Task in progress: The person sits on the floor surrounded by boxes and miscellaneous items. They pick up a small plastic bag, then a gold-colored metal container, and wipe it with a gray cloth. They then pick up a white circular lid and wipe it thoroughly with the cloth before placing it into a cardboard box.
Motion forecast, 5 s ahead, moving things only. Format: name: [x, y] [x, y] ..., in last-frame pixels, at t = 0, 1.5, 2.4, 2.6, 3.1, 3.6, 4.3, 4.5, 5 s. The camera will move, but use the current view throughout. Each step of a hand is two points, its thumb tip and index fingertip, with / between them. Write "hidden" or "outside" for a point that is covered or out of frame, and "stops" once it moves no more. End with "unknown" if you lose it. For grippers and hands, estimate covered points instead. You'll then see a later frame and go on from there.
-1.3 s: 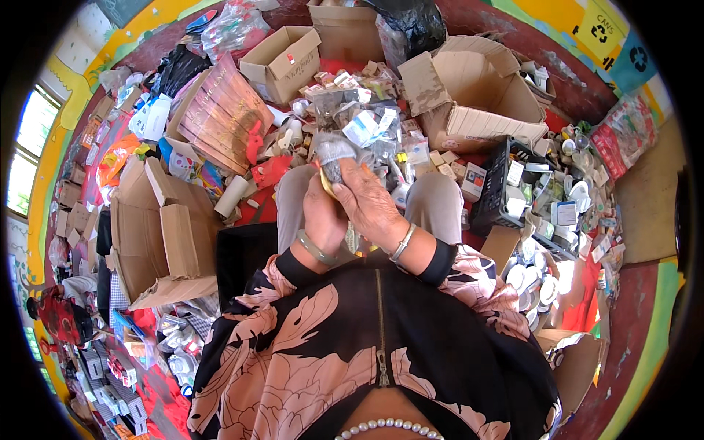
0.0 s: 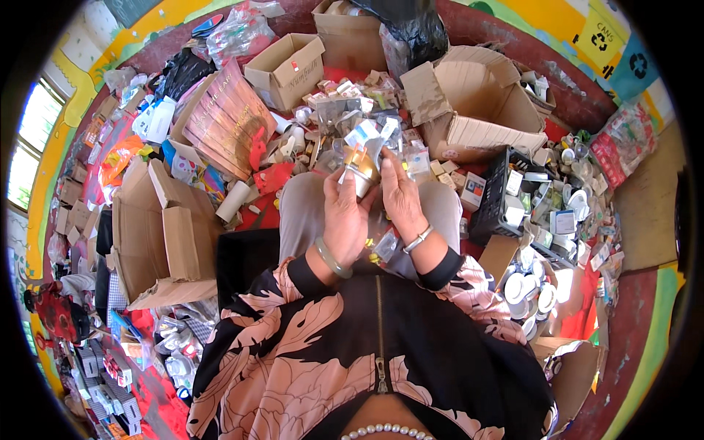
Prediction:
gold and white round light fixture: [359, 174] [351, 163] [383, 171] [384, 163] [377, 166] [386, 177] [381, 180] [393, 170] [387, 179]
gray cloth: [376, 151] [397, 179] [416, 205] [418, 198] [423, 186] [422, 189] [418, 190] [415, 196] [438, 186]
left hand: [347, 174]/[350, 166] [339, 173]/[338, 162] [372, 182]/[370, 165] [378, 186]/[367, 158] [379, 202]/[365, 170] [379, 213]/[392, 201] [374, 214]/[390, 204] [366, 197]/[386, 168] [392, 214]/[376, 155]
right hand: [385, 163]/[386, 147] [381, 182]/[376, 167] [423, 182]/[406, 168] [436, 181]/[416, 165] [412, 193]/[401, 177] [413, 174]/[405, 164] [411, 173]/[402, 159] [421, 167]/[414, 155] [418, 183]/[419, 162]

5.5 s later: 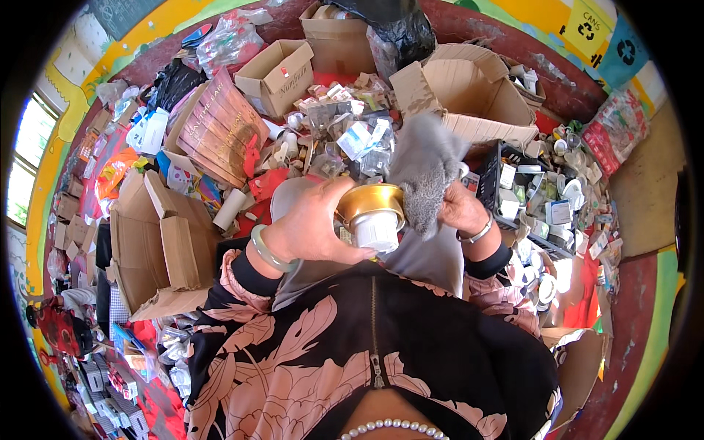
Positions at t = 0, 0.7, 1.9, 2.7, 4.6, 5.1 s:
gold and white round light fixture: [372, 214] [369, 223] [340, 182] [356, 175] [361, 154] [376, 179]
gray cloth: [425, 167] [409, 211] [388, 200] [409, 195] [398, 188] [413, 189]
left hand: [367, 248]/[360, 193] [369, 256]/[361, 210] [351, 187]/[359, 165] [350, 187]/[354, 171] [356, 165]/[358, 139] [354, 169]/[364, 152]
right hand: [413, 203]/[402, 193] [406, 210]/[395, 208] [373, 213]/[371, 162] [379, 190]/[379, 162] [362, 189]/[368, 162] [408, 165]/[394, 155]

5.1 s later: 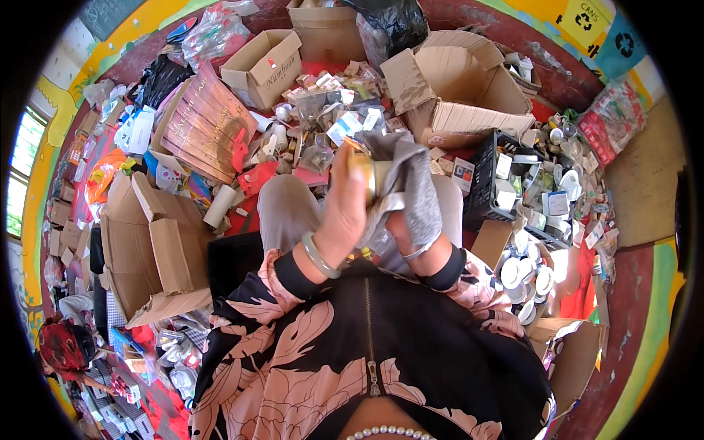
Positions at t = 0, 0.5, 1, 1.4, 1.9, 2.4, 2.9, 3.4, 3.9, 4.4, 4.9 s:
gold and white round light fixture: [367, 176] [345, 192] [356, 169] [373, 177] [335, 183] [142, 260] [180, 230] hidden hidden hidden hidden
gray cloth: [407, 187] [392, 189] [410, 198] [410, 203] [398, 204] [382, 199] [373, 193] [380, 201] [413, 178] [403, 163] [414, 174]
large open cardboard box: [153, 251] [153, 251] [153, 251] [153, 251] [153, 251] [153, 251] [163, 233] [151, 252] [152, 246] stops
left hand: [344, 167]/[354, 147] [332, 166]/[365, 160] [371, 189]/[339, 126] [348, 183]/[338, 147] [313, 190]/[319, 176] [144, 265]/[141, 268] [189, 240]/[177, 240] [155, 270]/[157, 273] [150, 250]/[154, 256] [284, 157]/[280, 161] [292, 155]/[291, 158]
right hand: [402, 161]/[386, 150] [363, 196]/[363, 160] [407, 175]/[395, 159] [383, 201]/[381, 180] [377, 205]/[376, 173] [372, 182]/[370, 172] [359, 181]/[360, 170] [364, 180]/[370, 184] [407, 150]/[400, 150] [391, 153]/[389, 147] [401, 168]/[399, 163]

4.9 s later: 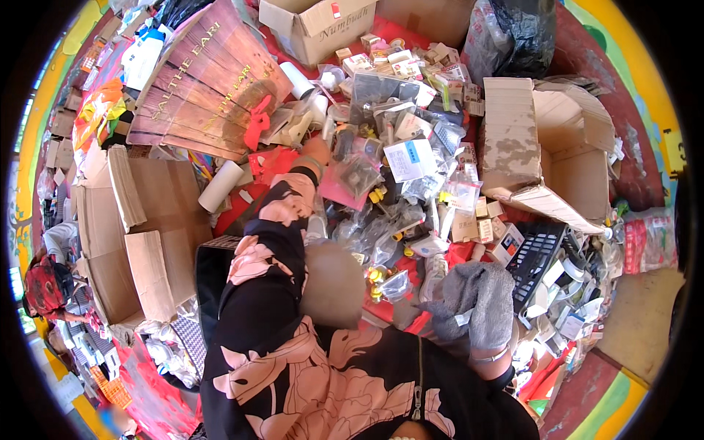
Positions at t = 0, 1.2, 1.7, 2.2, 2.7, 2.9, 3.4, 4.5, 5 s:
gray cloth: [476, 301] [507, 317] [480, 342] [446, 368] [482, 354] [459, 363] [488, 370] [452, 382] [488, 371]
white round lid-like light with orange connector: hidden [398, 228] [434, 300] [434, 301] [435, 338] [437, 348] [430, 352] [423, 360] [422, 367]
left hand: [326, 145]/[324, 146] [343, 256]/[359, 240] [404, 318]/[422, 306] [396, 327]/[415, 313] [372, 356]/[397, 335] [393, 369]/[410, 339] [394, 372]/[405, 343] [398, 381]/[407, 343] [402, 383]/[417, 358]
right hand: [466, 286]/[466, 272] [505, 306]/[521, 286] [465, 334]/[478, 316] [418, 365]/[427, 357] [475, 342]/[481, 330] [444, 355]/[454, 342] [473, 362]/[481, 345] [433, 375]/[438, 367] [464, 358]/[483, 346]

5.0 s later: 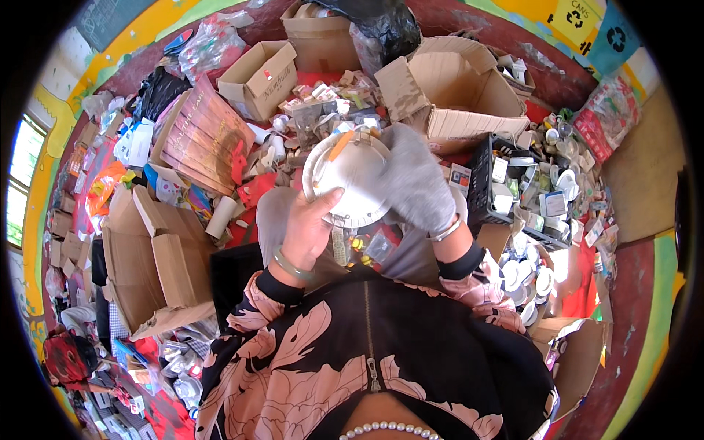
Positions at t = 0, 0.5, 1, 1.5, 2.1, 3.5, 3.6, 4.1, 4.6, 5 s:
gray cloth: [416, 181] [409, 187] [389, 208] [429, 167] [359, 157] [390, 178] [392, 184] [369, 122] [428, 134] [378, 135]
white round lid-like light with orange connector: [348, 178] [371, 169] [310, 147] [194, 142] [304, 142] [326, 167] [326, 167] [332, 180] [326, 173] [311, 159]
left hand: [342, 196]/[343, 176] [346, 195]/[351, 173] [294, 170]/[295, 146] [192, 170]/[194, 145] [283, 167]/[292, 141] [310, 191]/[313, 165] [311, 194]/[314, 168] [316, 196]/[324, 172] [305, 195]/[312, 167] [294, 180]/[294, 151]
right hand: [385, 176]/[384, 155] [385, 173]/[391, 151] [371, 207]/[369, 200] [431, 149]/[432, 149] [379, 142]/[370, 106] [384, 169]/[383, 150] [386, 162]/[385, 144] [378, 160]/[371, 132] [437, 107]/[436, 98] [390, 174]/[374, 152]

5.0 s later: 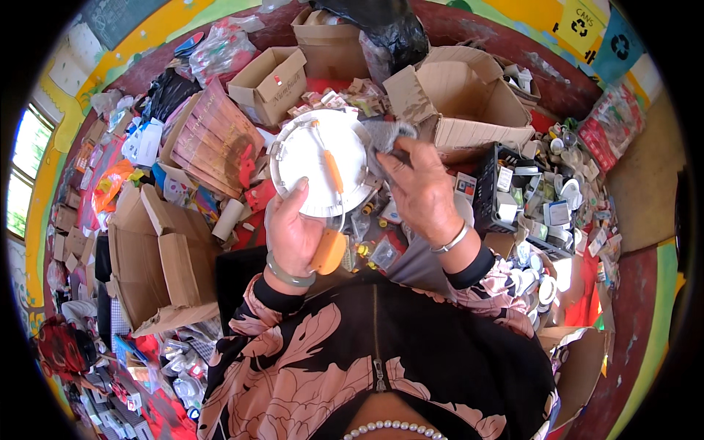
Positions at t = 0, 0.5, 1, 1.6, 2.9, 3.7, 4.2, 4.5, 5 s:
gray cloth: [387, 141] [416, 172] [376, 161] [422, 143] [378, 167] [368, 186] [350, 168] [346, 191] [332, 161]
white round lid-like light with orange connector: [322, 163] [322, 162] [322, 166] [339, 185] [348, 199] [348, 198] [348, 197] [338, 179] [320, 175]
left hand: [305, 182]/[306, 155] [299, 180]/[302, 156] [308, 182]/[307, 162] [327, 199]/[329, 184] [347, 206]/[349, 191] [351, 211]/[347, 201] [353, 213]/[356, 179] [326, 207]/[328, 173] [305, 178]/[312, 166]
right hand: [398, 179]/[383, 157] [429, 178]/[413, 159] [386, 192]/[376, 173] [444, 134]/[439, 121] [391, 175]/[383, 159] [382, 157]/[379, 152] [357, 191]/[348, 177] [368, 209]/[354, 198] [338, 206]/[321, 189]

